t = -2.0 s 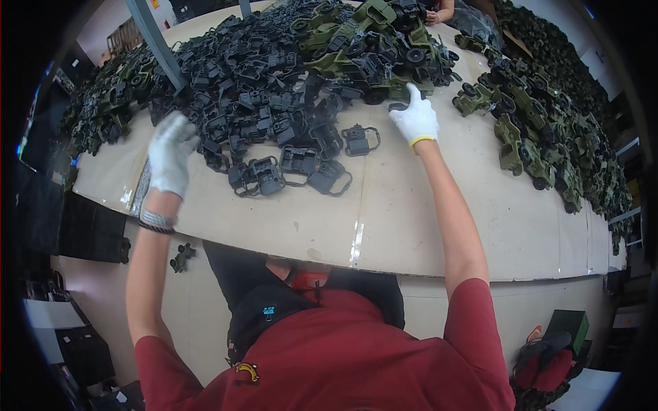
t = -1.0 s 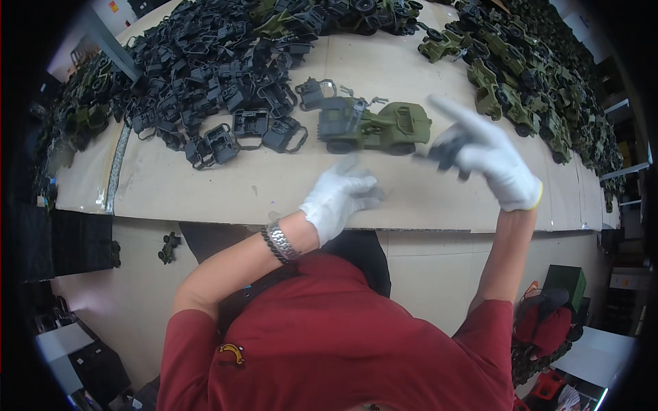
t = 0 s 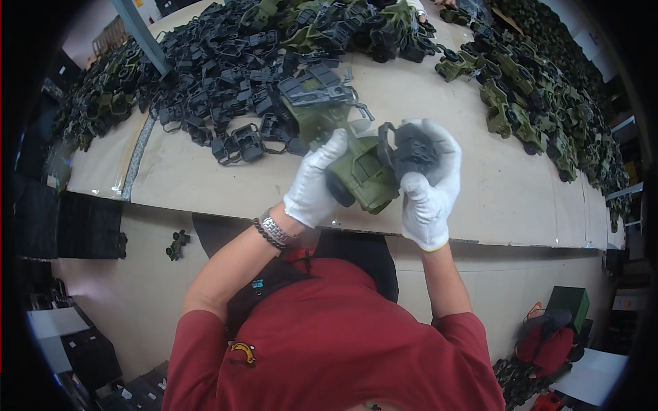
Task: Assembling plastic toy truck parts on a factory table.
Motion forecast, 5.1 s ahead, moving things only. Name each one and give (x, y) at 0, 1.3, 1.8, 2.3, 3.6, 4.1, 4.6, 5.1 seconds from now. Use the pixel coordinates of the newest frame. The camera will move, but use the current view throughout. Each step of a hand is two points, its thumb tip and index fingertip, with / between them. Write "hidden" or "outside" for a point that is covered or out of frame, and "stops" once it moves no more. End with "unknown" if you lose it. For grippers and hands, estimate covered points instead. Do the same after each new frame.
green toy truck: (339, 144) (288, 147) (296, 169) hidden hidden hidden hidden hidden
green toy truck: hidden (447, 98) (447, 98) (434, 103) (205, 185) (222, 185) (233, 171) (246, 173)
gray plastic seat frame: (409, 151) (351, 158) (340, 159) hidden hidden hidden hidden hidden
gray plastic seat frame: (339, 99) (339, 99) (339, 99) (339, 99) (339, 99) (363, 116) (381, 133) (366, 155)
left hand: (341, 129)/(367, 122) (282, 126)/(316, 125) (346, 206)/(316, 155) (70, 88)/(81, 96) (221, 178)/(235, 166) (231, 185)/(245, 170) (239, 162)/(259, 151) (262, 169)/(276, 160)
right hand: (403, 182)/(420, 125) (349, 231)/(360, 129) (324, 233)/(341, 133) (456, 111)/(448, 87) (368, 91)/(362, 80) (372, 125)/(382, 103) (395, 144)/(370, 125) (368, 172)/(364, 133)

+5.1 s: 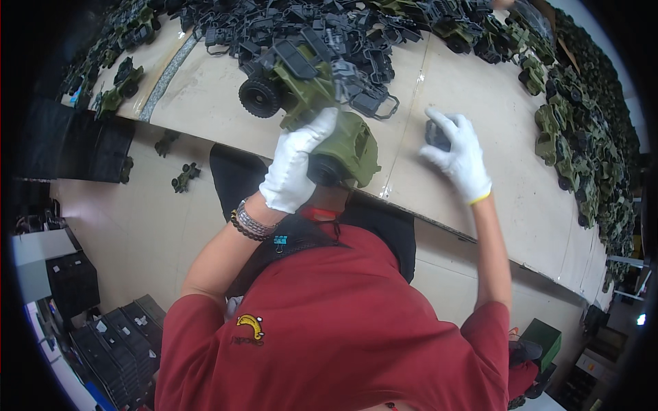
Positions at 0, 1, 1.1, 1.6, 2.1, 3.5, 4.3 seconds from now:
green toy truck: (314, 113) (288, 122) (306, 139) (290, 159) hidden hidden hidden
green toy truck: hidden hidden hidden hidden hidden (364, 132) (328, 111)
gray plastic seat frame: (438, 135) (345, 129) (363, 145) (345, 145) hidden hidden hidden
left hand: (327, 115)/(340, 109) (282, 103)/(335, 99) (287, 112)/(346, 111) (296, 137)/(345, 144) unknown
right hand: (425, 151)/(432, 112) (326, 240)/(359, 106) (314, 236)/(368, 118) (333, 241)/(374, 131) (424, 24)/(440, 6) (413, 52)/(413, 23) (444, 112)/(457, 100)

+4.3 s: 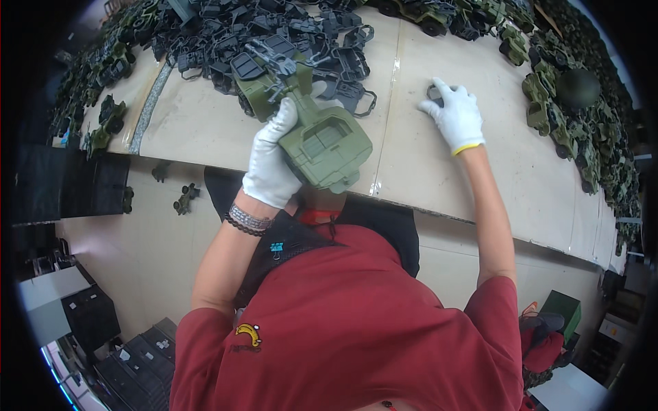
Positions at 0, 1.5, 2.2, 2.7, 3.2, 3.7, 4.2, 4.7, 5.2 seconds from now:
green toy truck: (303, 118) (301, 110) (399, 161) (232, 163) hidden hidden hidden hidden hidden
green toy truck: hidden hidden hidden outside outside (462, 27) (464, 103) (221, 132) (242, 164)
gray plastic seat frame: (438, 96) (392, 150) (442, 160) (275, 152) hidden hidden hidden hidden hidden
gray plastic seat frame: (355, 99) (355, 99) (355, 99) (355, 99) (355, 99) (355, 99) (355, 99) (355, 99) (409, 132)
left hand: (285, 98)/(321, 87) (337, 114)/(338, 85) (378, 113)/(422, 129) (210, 125)/(257, 130) unknown
right hand: (427, 99)/(439, 85) (372, 185)/(397, 133) (395, 229)/(472, 152) (367, 129)/(373, 58) outside (451, 69)/(481, 49) (429, 174)/(469, 141) (393, 104)/(399, 74) (424, 134)/(424, 116)

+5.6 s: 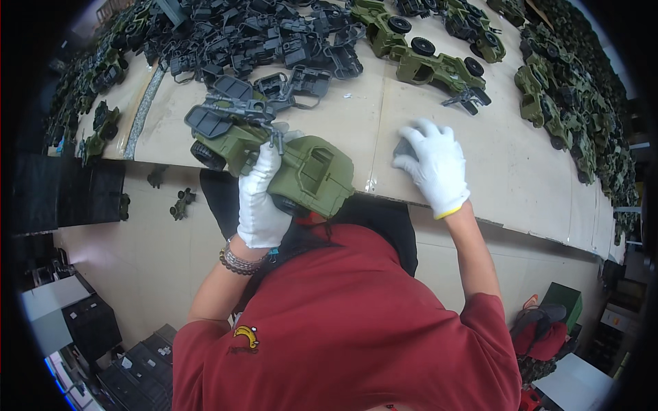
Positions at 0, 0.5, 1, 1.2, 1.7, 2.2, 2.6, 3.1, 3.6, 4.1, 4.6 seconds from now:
green toy truck: (272, 154) (288, 139) (291, 142) (289, 143) (286, 143) (300, 150) (274, 196) hidden hidden hidden hidden
green toy truck: (442, 74) (442, 74) (442, 74) (442, 74) (442, 74) (442, 74) (442, 74) (442, 74) (454, 69) (382, 175) (304, 160)
gray plastic seat frame: (407, 151) (409, 148) (375, 180) (375, 181) (369, 185) (352, 169) (365, 162) hidden hidden hidden hidden
left hand: (266, 143)/(282, 126) (298, 128)/(306, 117) (319, 146)/(320, 133) (321, 146)/(321, 132) (323, 147)/(320, 131) (271, 122)/(318, 109) (310, 149)/(356, 148) unknown
right hand: (406, 160)/(410, 128) (393, 159)/(411, 120) (357, 212)/(363, 140) (357, 215)/(362, 146) (353, 219)/(356, 146) (340, 244)/(341, 137) (349, 242)/(373, 138) (472, 99)/(486, 66) (472, 86)/(480, 67) (434, 146)/(406, 97) (347, 80)/(337, 47)

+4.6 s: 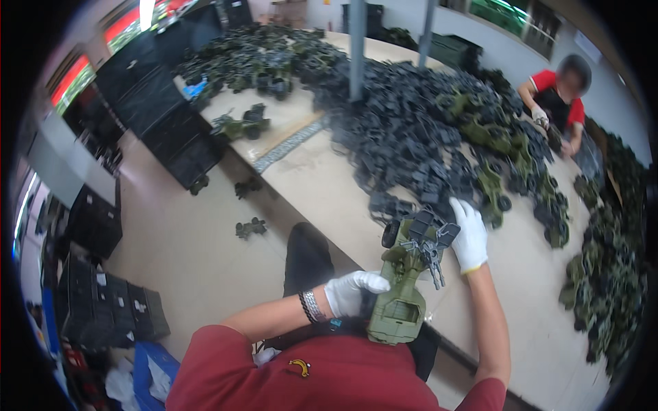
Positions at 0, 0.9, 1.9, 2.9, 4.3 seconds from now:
green toy truck: (409, 277) (415, 270) (403, 249) (386, 278) hidden
green toy truck: (490, 193) (490, 193) (490, 193) (490, 193) (376, 238)
gray plastic seat frame: hidden (486, 284) (430, 296) (415, 285) hidden
left hand: (383, 282)/(414, 280) (406, 264)/(419, 262) (406, 276)/(409, 258) (378, 250)/(393, 261) (391, 244)/(397, 226)
right hand: (450, 228)/(456, 200) (469, 291)/(498, 272) (401, 321)/(438, 267) (422, 299)/(457, 255) (476, 188)/(479, 190)

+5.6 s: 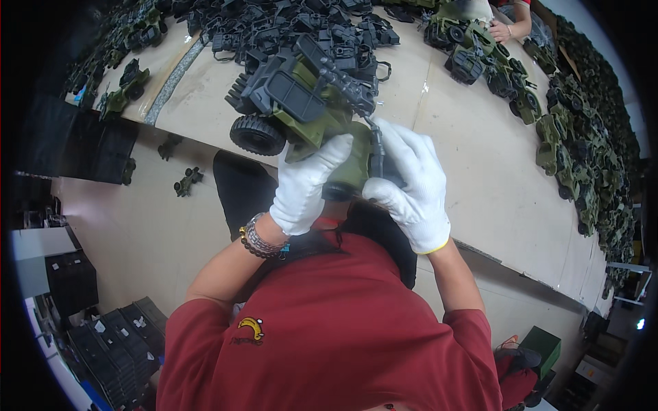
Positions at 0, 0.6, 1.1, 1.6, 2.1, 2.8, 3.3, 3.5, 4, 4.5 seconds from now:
green toy truck: (308, 118) (293, 120) (323, 151) hidden hidden hidden hidden hidden hidden hidden
green toy truck: (471, 57) (471, 57) (471, 57) (463, 78) (316, 102) (284, 130) (307, 115) (308, 108) (328, 104) (315, 102)
gray plastic seat frame: (382, 159) (364, 130) (363, 144) hidden hidden hidden hidden hidden hidden hidden
gray plastic seat frame: hidden (386, 61) (386, 61) (386, 61) (412, 95) (433, 128) (411, 136) (379, 150) (387, 161) (356, 120)
left hand: (346, 142)/(342, 122) (291, 96)/(346, 94) (305, 125)/(331, 131) (167, 6)/outside (348, 122)/(345, 99) (293, 132)/(306, 115) (322, 121)/(334, 112) (334, 131)/(340, 114) (352, 150)/(353, 128) (301, 96)/(352, 95)
right hand: (357, 197)/(379, 123) (330, 228)/(370, 109) (359, 205)/(386, 100) (458, 74)/(467, 62) (416, 50)/(397, 46) (425, 146)/(434, 116) (393, 156)/(400, 108) (361, 177)/(375, 116) (365, 202)/(385, 117) (337, 241)/(373, 119)

